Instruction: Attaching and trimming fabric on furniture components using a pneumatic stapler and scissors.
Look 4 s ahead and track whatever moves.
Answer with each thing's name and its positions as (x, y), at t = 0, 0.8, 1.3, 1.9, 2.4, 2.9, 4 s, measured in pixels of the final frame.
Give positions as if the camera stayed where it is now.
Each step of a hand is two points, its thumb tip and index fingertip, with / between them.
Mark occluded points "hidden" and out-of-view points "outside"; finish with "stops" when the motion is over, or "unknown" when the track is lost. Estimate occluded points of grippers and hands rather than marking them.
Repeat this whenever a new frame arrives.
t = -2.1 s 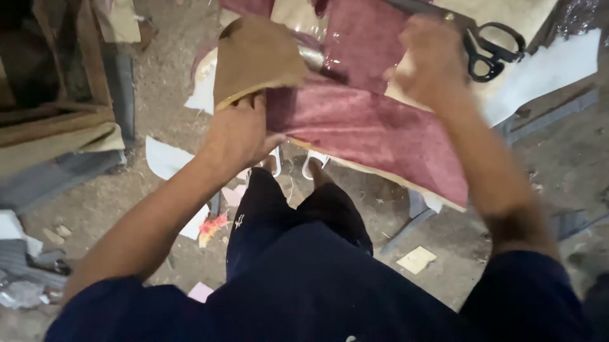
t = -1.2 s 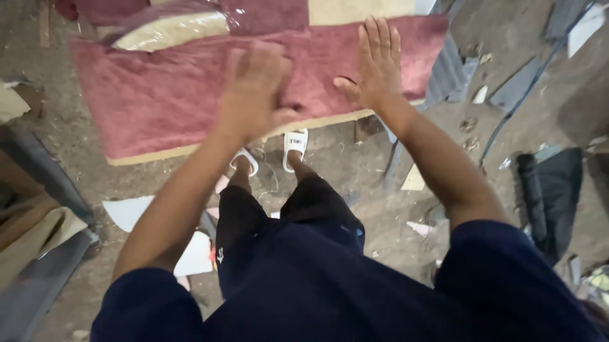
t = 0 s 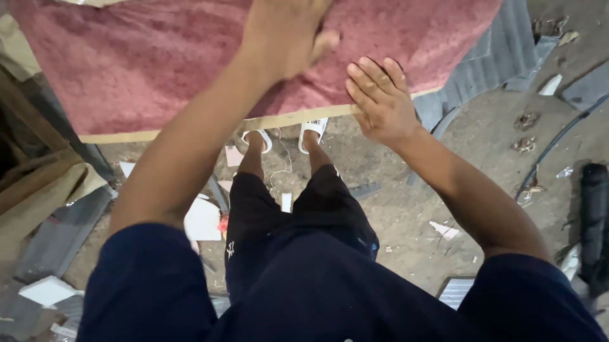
pink velvet fabric panel: (247, 57) (238, 62) (247, 54) (264, 39) (262, 27) (270, 22) (273, 78)
left hand: (332, 41)/(321, 1) (313, 79)/(323, 45) (326, 77)/(329, 52) (332, 90)/(332, 79) (334, 85)/(340, 72) (335, 84)/(330, 73) (376, 89)/(404, 59)
right hand: (354, 104)/(350, 82) (361, 82)/(363, 54) (371, 71)/(364, 53) (356, 54)/(362, 57) (355, 72)/(350, 58) (357, 96)/(358, 62) outside

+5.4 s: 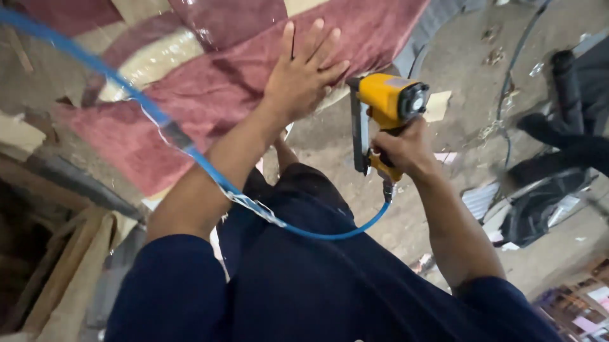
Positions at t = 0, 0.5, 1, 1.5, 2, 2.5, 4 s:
pink velvet fabric panel: (243, 85) (225, 94) (221, 95) (217, 89) (233, 71) (261, 96) (208, 132)
large black-handled scissors: outside outside outside outside outside outside (279, 102)
yellow pneumatic stapler with blue hose: (385, 114) (373, 107) (366, 102) (364, 103) (367, 103) outside hidden
left hand: (329, 90)/(345, 59) (329, 89)/(346, 57) (331, 83)/(348, 53) (329, 100)/(345, 61) (329, 103)/(360, 52) (342, 129)/(350, 97) (268, 108)/(268, 106)
right hand: (377, 134)/(373, 114) (368, 135)/(366, 120) (367, 131)/(365, 120) (364, 131)/(363, 125) (365, 130)/(364, 113) outside (333, 63)/(339, 51)

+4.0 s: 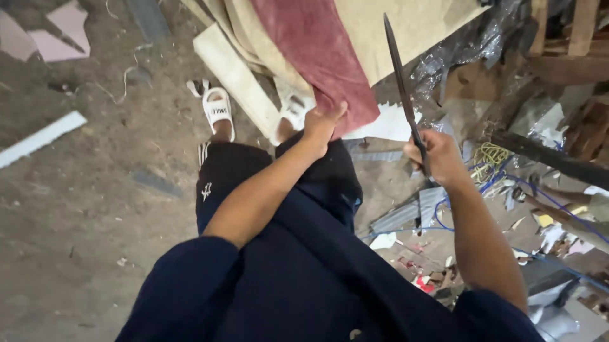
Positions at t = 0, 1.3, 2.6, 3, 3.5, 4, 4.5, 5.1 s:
pink velvet fabric panel: (314, 48) (150, 45) outside outside outside outside outside outside
large black-handled scissors: (409, 109) (201, 103) hidden hidden hidden hidden hidden outside
left hand: (343, 105)/(336, 104) (157, 100)/(160, 99) (203, 53)/(221, 19) (231, 19)/(227, 11) (232, 27)/(231, 23) (233, 39)/(234, 32) (245, 43)/(247, 38) (250, 59)/(275, 45)
right hand: (406, 148)/(411, 151) (203, 121)/(213, 126) (256, 26)/(260, 4) (274, 20)/(275, 18) (281, 39)/(285, 20) (283, 45)/(283, 34) (281, 53)/(282, 48) (285, 69)/(286, 62)

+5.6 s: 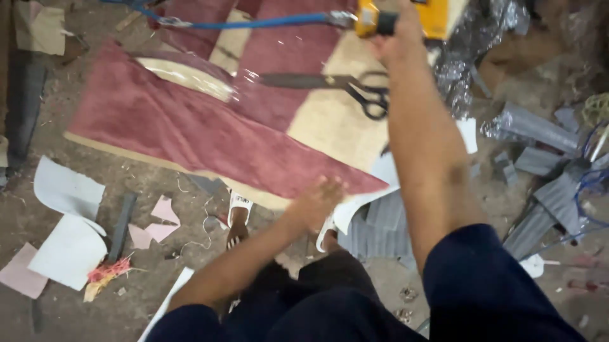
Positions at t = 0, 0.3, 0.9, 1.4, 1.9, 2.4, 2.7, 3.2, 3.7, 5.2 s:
pink velvet fabric panel: (205, 133) (198, 135) (200, 130) (214, 135) (211, 133) (207, 130) (204, 132) (194, 133) (217, 138) (213, 141)
yellow pneumatic stapler with blue hose: (409, 19) (429, 17) (344, 237) (342, 234) (336, 224) (328, 220) (327, 216) (325, 212) (316, 216) (306, 220)
left hand: (328, 209)/(345, 192) (326, 203)/(337, 187) (309, 209)/(327, 196) (310, 209)/(327, 194) (305, 202)/(325, 182) (284, 194)/(303, 180) (280, 194)/(304, 178) (273, 208)/(305, 179) (267, 201)/(285, 183) (260, 193)/(281, 185)
right hand: outside/(390, 7) (423, 2)/(421, 8) (326, 247)/(337, 232) (325, 245)/(337, 228) (326, 239)/(329, 220) (311, 234)/(319, 218) (310, 232)/(317, 213) (313, 227)/(315, 208) (301, 232)/(308, 210) (291, 238)/(294, 230)

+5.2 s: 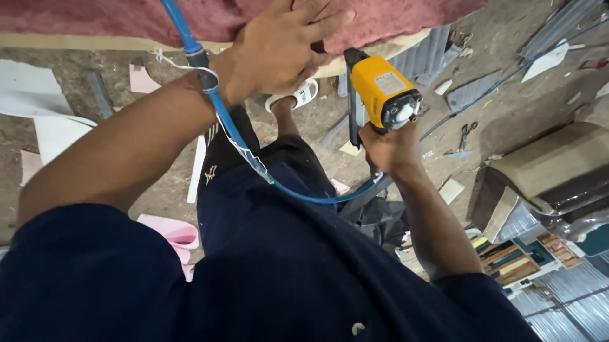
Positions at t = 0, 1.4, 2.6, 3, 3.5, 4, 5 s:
pink velvet fabric panel: (209, 19) outside (367, 1) (237, 49) (332, 93) (275, 88) (290, 66)
large black-handled scissors: hidden hidden hidden outside outside outside (214, 201)
yellow pneumatic stapler with blue hose: (381, 97) (435, 19) (398, 42) outside outside outside outside
left hand: (310, 81)/(335, 58) outside (385, 8)/outside (411, 9)/outside (315, 85)/(273, 43) (117, 146)/(149, 107) (149, 70)/(148, 64)
right hand: (367, 127)/(367, 115) (485, 34)/(496, 26) (459, 27)/outside outside outside (547, 1)/outside (219, 259)/(209, 228)

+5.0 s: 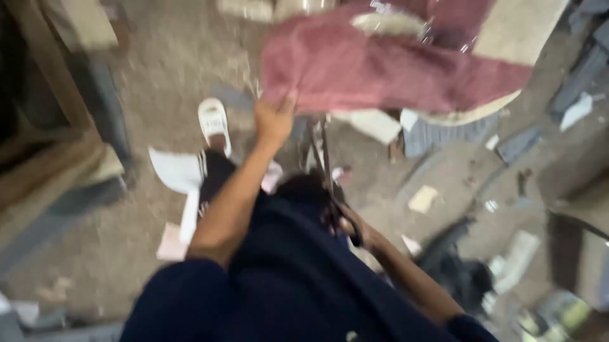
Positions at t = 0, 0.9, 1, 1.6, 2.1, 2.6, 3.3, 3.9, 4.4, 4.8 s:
pink velvet fabric panel: (381, 74) (400, 83) (403, 84) (396, 84) (426, 78) (450, 78) (399, 72) (357, 32) (330, 30) (292, 39)
large black-handled scissors: (330, 185) (333, 171) (333, 169) (329, 138) (347, 106) (359, 88) (537, 11) outside outside outside
pink fabric offcut: hidden hidden hidden hidden hidden (322, 92) (263, 68) (263, 68) hidden hidden
right hand: (346, 221)/(328, 208) (345, 205)/(322, 196) (345, 204)/(321, 194) (325, 176)/(318, 174) (350, 136)/(334, 144) (365, 121)/(352, 134) (520, 57)/(539, 51) outside (355, 49)/(336, 13) (247, 17)/(217, 4)

